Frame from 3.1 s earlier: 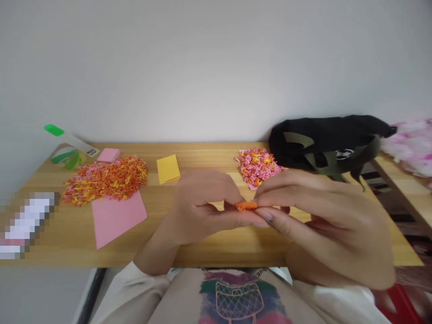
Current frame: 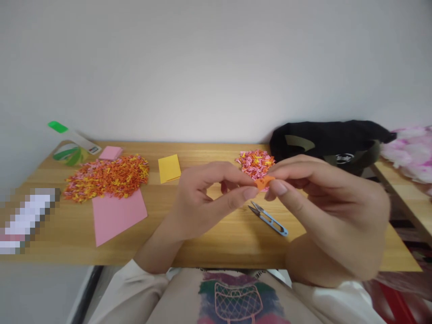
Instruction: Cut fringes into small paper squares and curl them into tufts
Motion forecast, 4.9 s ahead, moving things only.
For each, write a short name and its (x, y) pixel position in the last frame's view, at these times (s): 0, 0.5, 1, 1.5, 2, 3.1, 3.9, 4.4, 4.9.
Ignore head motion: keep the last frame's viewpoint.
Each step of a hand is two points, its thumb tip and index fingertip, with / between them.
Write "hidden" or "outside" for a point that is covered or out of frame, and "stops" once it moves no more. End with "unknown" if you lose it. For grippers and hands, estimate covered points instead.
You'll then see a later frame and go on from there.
orange fringed paper tuft: (263, 183) (262, 185) (259, 182) (259, 183) (260, 187) (262, 189) (262, 194) stops
left hand: (258, 189)/(257, 195) (266, 194)/(258, 197) (259, 188)/(256, 197) (260, 193)/(258, 196) (262, 195)/(258, 203) (268, 197)/(267, 202) (265, 204)/(268, 208) (267, 203)/(267, 208) (269, 207)/(270, 215)
right hand: (268, 184)/(271, 186) (268, 187)/(267, 190) (266, 187)/(264, 190) (268, 187)/(263, 189) (268, 190)/(268, 196) (272, 191)/(268, 197) (276, 193)/(260, 202) (277, 197)/(259, 196) (277, 195)/(260, 196)

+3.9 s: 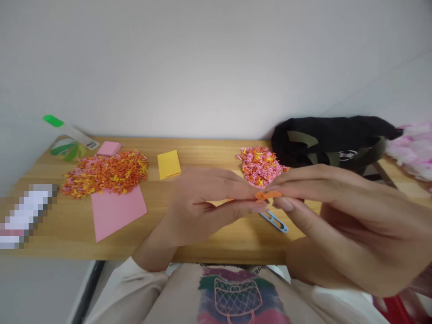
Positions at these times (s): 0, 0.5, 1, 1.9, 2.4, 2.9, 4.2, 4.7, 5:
orange fringed paper tuft: (268, 195) (268, 196) (268, 195) (261, 197) (253, 207) (247, 216) hidden (213, 187) (213, 187)
blue-handled thread snips: (272, 219) (272, 219) (272, 219) (272, 219) (272, 219) (272, 219) hidden (267, 213) (261, 213)
left hand: (270, 205)/(273, 210) (272, 205)/(273, 210) (274, 209)/(275, 217) (268, 203)/(263, 212) (258, 208)/(249, 209) (268, 218)/(251, 210) (235, 186)/(224, 193) (192, 191)/(194, 184) (211, 197)/(215, 195)

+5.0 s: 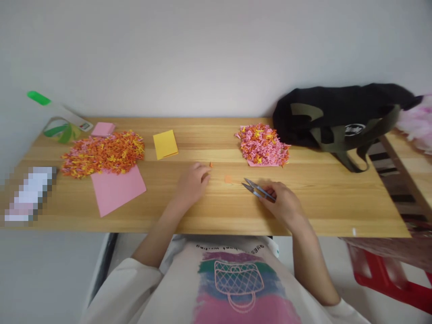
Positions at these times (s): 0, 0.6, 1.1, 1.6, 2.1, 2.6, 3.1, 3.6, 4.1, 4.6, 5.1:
small orange paper square: (228, 179) (228, 179) (228, 179) (228, 179) (228, 179) (228, 179) (233, 176) (247, 120) (212, 90) (213, 89) (208, 83)
blue-handled thread snips: (259, 190) (260, 190) (260, 189) (260, 188) (259, 189) (252, 176) (247, 167) hidden hidden hidden hidden
left hand: (208, 175)/(212, 173) (209, 163)/(214, 160) (209, 164)/(210, 167) (82, 125)/(89, 128) (220, 185)/(220, 175) (228, 180)/(229, 179) (234, 177)/(234, 174) (232, 126)/(231, 152) (209, 107)/(221, 126) (214, 108)/(221, 135) (213, 101)/(218, 132)
right hand: (262, 197)/(262, 194) (262, 197)/(258, 194) (262, 195)/(259, 191) (261, 195)/(260, 192) (260, 192)/(258, 193) (245, 180)/(244, 188) (236, 172)/(238, 181) (312, 117)/(256, 151) (256, 136)/(232, 161) (260, 130)/(231, 157) (262, 133)/(231, 155)

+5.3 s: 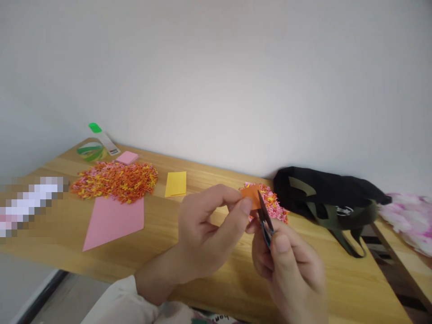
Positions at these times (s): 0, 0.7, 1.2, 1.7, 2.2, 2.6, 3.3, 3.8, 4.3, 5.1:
small orange paper square: (250, 197) (248, 197) (248, 198) (250, 197) (250, 197) (248, 195) (242, 188) (278, 216) (275, 236) (251, 205)
blue-handled thread snips: (265, 221) (264, 222) (264, 226) (263, 221) (262, 220) (260, 222) (283, 219) (299, 217) (288, 221) (256, 225)
left hand: (247, 200)/(248, 221) (249, 197)/(249, 223) (247, 200)/(248, 225) (247, 202)/(248, 230) (248, 201)/(250, 227) (244, 199)/(250, 222) (236, 194)/(243, 212) (266, 226)/(260, 238) (260, 223)/(252, 243) (244, 194)/(243, 220)

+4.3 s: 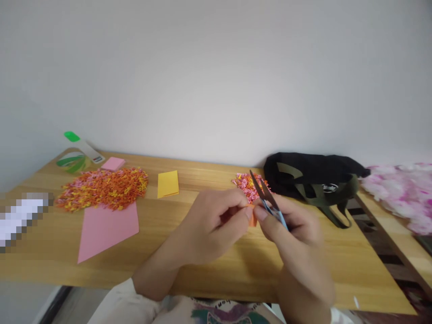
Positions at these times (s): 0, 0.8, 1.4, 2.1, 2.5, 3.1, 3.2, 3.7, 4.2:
small orange paper square: (252, 217) (228, 190) (226, 191) (229, 194) (223, 186) (226, 192) (226, 193) (222, 188) (231, 186)
blue-handled thread snips: (269, 202) (240, 211) (242, 214) (243, 213) (241, 211) (243, 212) (242, 212) (245, 216) (243, 238)
left hand: (245, 208)/(238, 228) (224, 182)/(225, 208) (219, 184)/(219, 210) (223, 189)/(225, 213) (217, 180)/(220, 204) (222, 186)/(223, 212) (223, 187)/(224, 215) (218, 182)/(219, 209) (231, 186)/(233, 197)
right hand: (256, 206)/(249, 222) (249, 209)/(234, 240) (250, 214)/(234, 243) (250, 215)/(240, 249) (249, 211)/(238, 245) (249, 214)/(239, 245) (249, 214)/(240, 246) (253, 221)/(237, 243) (245, 243)/(243, 232)

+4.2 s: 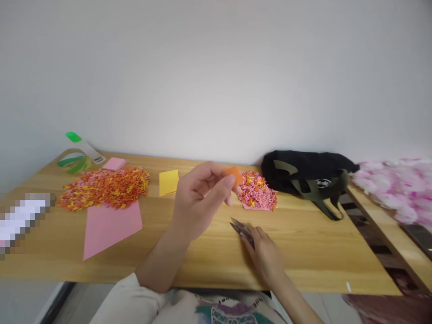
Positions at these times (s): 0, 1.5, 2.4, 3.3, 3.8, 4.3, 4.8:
small orange paper square: (234, 176) (251, 234) (263, 224) (266, 226) (263, 227) (260, 229) (257, 231)
blue-handled thread snips: (243, 232) (265, 243) stops
left hand: (234, 177)/(236, 186) (265, 250)/(254, 252) (264, 231)/(265, 237) (276, 239)/(266, 237) (281, 238)/(262, 246) (278, 234)/(250, 245) (274, 262)/(259, 251)
right hand: (246, 236)/(243, 227) (250, 221)/(259, 232) (265, 223)/(265, 230) (268, 219)/(264, 228) (270, 225)/(264, 226) (257, 232)/(257, 234) (258, 223)/(259, 235)

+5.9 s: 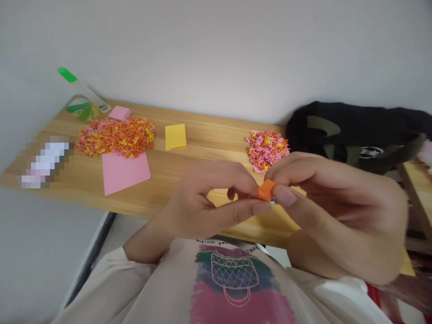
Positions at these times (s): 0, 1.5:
left hand: (283, 217)/(263, 211) (290, 212)/(271, 204)
right hand: (272, 184)/(274, 201) (281, 189)/(269, 193)

